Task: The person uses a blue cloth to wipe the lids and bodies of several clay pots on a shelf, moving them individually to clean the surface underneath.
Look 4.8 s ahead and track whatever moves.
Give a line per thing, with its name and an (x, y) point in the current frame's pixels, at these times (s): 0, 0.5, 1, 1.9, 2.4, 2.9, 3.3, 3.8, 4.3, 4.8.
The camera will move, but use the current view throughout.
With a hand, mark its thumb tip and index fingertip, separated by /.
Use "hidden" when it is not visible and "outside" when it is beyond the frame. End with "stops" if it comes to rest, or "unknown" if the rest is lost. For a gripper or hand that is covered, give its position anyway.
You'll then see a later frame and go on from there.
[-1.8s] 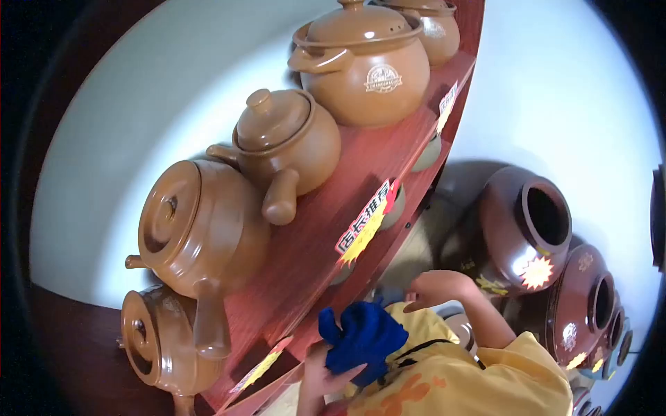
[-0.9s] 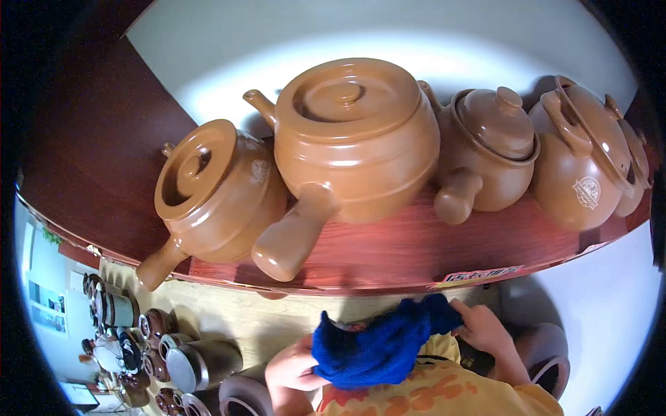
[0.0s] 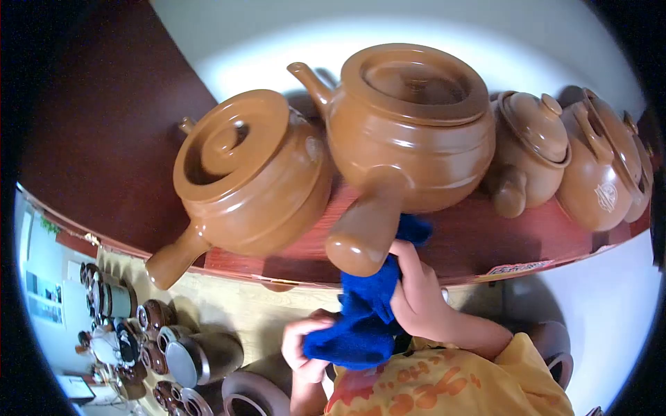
blue cloth: (364, 312) (353, 304) (363, 312) (345, 315) (331, 317) (371, 315) (370, 317) (314, 342) (229, 327) (227, 337)
left hand: (335, 357)/(317, 322) (335, 341)/(294, 269) (335, 343)/(310, 299) (307, 345)/(274, 281) (299, 343)/(275, 285) (332, 356)/(329, 303) (328, 356)/(318, 309) (243, 370)/(227, 323) (213, 349)/(197, 324) (212, 361)/(194, 334)
right hand: (389, 277)/(376, 244) (388, 286)/(374, 251) (400, 264)/(387, 238) (367, 260)/(361, 245) (362, 261)/(345, 225) (425, 286)/(431, 249) (383, 292)/(386, 262) (378, 371)/(375, 346) (226, 298)/(209, 267) (214, 300)/(208, 280)

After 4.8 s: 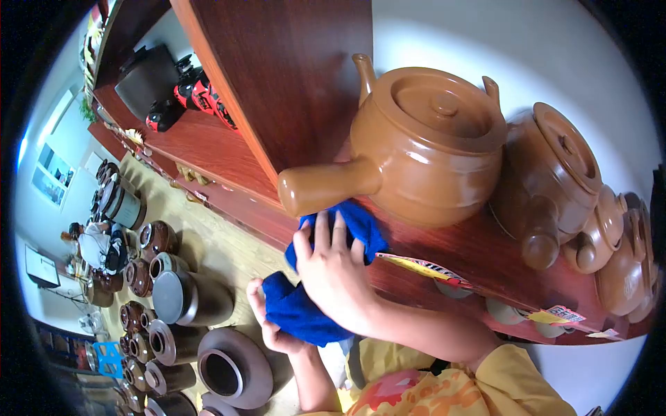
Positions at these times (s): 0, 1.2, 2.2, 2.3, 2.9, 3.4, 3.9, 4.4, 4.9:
blue cloth: (304, 300) (331, 294) (348, 327) (421, 335) (484, 336) (460, 335) (468, 331) (527, 308) (569, 232)
left hand: (270, 321)/(254, 281) (295, 317)/(277, 277) (270, 346)/(259, 285) (301, 358)/(298, 292) (449, 384)/(468, 339) (418, 389)/(446, 345) (424, 374)/(447, 327) (444, 337)/(453, 270) (523, 246)/(499, 197)
right hand: (308, 253)/(311, 228) (365, 256)/(378, 241) (404, 365)/(408, 346) (439, 362)/(445, 345) (488, 282)/(500, 248) (444, 222)/(479, 178) (457, 250)/(469, 227) (561, 286)/(574, 270) (565, 251)/(576, 194)

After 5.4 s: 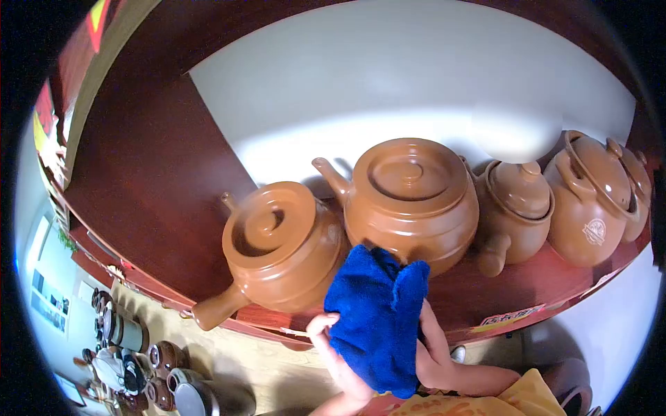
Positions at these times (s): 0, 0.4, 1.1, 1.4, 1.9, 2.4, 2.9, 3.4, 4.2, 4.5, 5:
blue cloth: (377, 317) (392, 332) (580, 200) (504, 205) (521, 198) stops
medium clay pot with spout and side handle: (284, 248) (284, 248) (284, 248) (284, 248) (284, 248) (272, 256) (282, 247) (282, 247) (283, 242) (282, 242) (281, 248)
large clay pot with spout and side handle: (410, 206) (410, 206) (410, 206) (410, 206) (410, 206) (410, 206) (410, 206) (410, 206) (405, 206) (402, 219) (402, 219)
left hand: (337, 333)/(334, 315) (392, 348)/(366, 329) (355, 355)/(349, 344) (353, 354)/(338, 339) (280, 326)/(241, 323) (266, 301)/(222, 273) (238, 270)/(227, 252) (236, 269)/(229, 253) (298, 302)/(236, 265) (291, 297)/(233, 268) (212, 280)/(218, 275)
right hand: (404, 339)/(398, 298) (399, 380)/(411, 318) (591, 194)/(621, 160) (481, 173)/(498, 144) (294, 218)/(298, 184) (268, 279)/(245, 193) (268, 274)/(256, 196) (266, 275)/(249, 196) (363, 335)/(346, 300) (318, 320)/(304, 266) (289, 271)/(252, 200)

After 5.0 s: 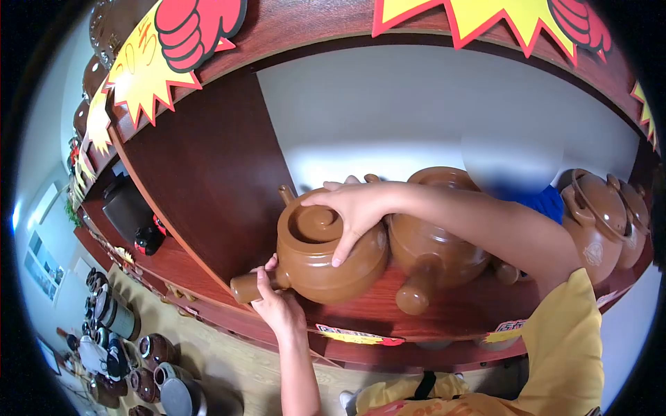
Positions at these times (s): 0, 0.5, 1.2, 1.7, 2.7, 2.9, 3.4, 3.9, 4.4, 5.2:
blue cloth: (536, 202) (536, 202) (536, 202) (536, 202) (536, 202) (536, 202) (526, 212) (531, 207) (538, 205) (450, 223)
medium clay pot with spout and side handle: (332, 248) (331, 247) (330, 241) (331, 239) (329, 233) stops
left hand: (258, 270)/(263, 267) (257, 270)/(266, 266) (260, 265)/(268, 261) (260, 261)/(268, 258) (264, 303)/(259, 295) (344, 329)/(322, 316) (432, 301)/(429, 283) (426, 288)/(422, 275) (412, 287)/(405, 270) (402, 286)/(393, 264)
right hand: (343, 267)/(309, 200) (344, 263)/(306, 206) (346, 256)/(310, 208) (345, 253)/(312, 206) (384, 227)/(379, 195) (502, 252)/(501, 231) (534, 240)/(542, 187) (556, 209)/(558, 181) (571, 215)/(574, 185) (447, 267)/(432, 216)

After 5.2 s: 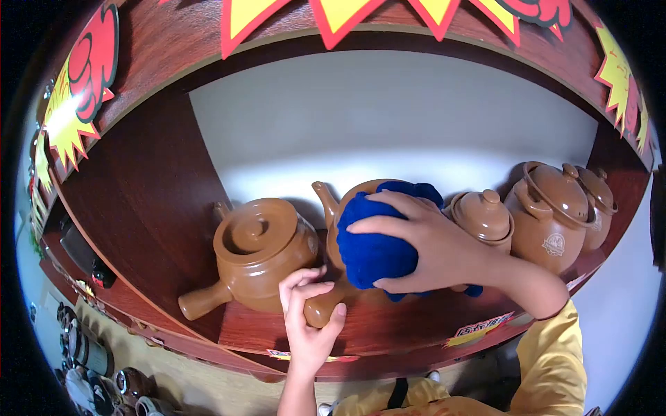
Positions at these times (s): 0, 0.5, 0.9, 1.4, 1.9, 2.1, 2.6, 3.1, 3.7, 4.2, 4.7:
blue cloth: (380, 241) (398, 249) (435, 310) (414, 371) (360, 380) (338, 388) (408, 360) (383, 366) (386, 357) (411, 324) (430, 320)
left hand: (343, 306)/(329, 286) (326, 311)/(317, 285) (307, 355)/(282, 320) (413, 366)/(417, 343) (285, 359)/(282, 345) (283, 360)/(282, 349) (366, 326)/(376, 328) (336, 328)/(344, 335) (359, 362)/(327, 354) (365, 360)/(354, 351) (325, 371)/(327, 365)
right hand: (386, 284)/(362, 234) (395, 319)/(379, 303) (457, 371)/(441, 361) outside (426, 410)/(414, 388) (603, 285)/(583, 322) (619, 307)/(590, 340) (545, 295)/(507, 321) (427, 346)/(426, 327) (458, 280)/(455, 256) (482, 302)/(490, 281)

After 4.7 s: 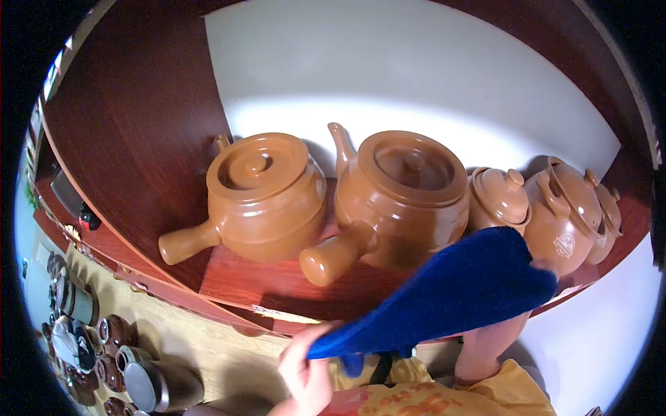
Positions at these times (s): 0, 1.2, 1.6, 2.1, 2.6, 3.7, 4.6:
blue cloth: (447, 296) (346, 282) (381, 320) (498, 242) (373, 242) (450, 219) (393, 301)
left hand: (318, 340)/(321, 332) (321, 298)/(290, 284) (361, 342)/(326, 359) (409, 323)/(389, 295) (381, 306)/(337, 273) (414, 316)/(395, 293) (325, 255)/(316, 246)
right hand: (505, 285)/(515, 265) (386, 303)/(395, 292) (466, 289)/(480, 265) (594, 226)/(602, 179) (333, 210)/(312, 177) (517, 112)/(526, 78) (444, 320)/(426, 333)

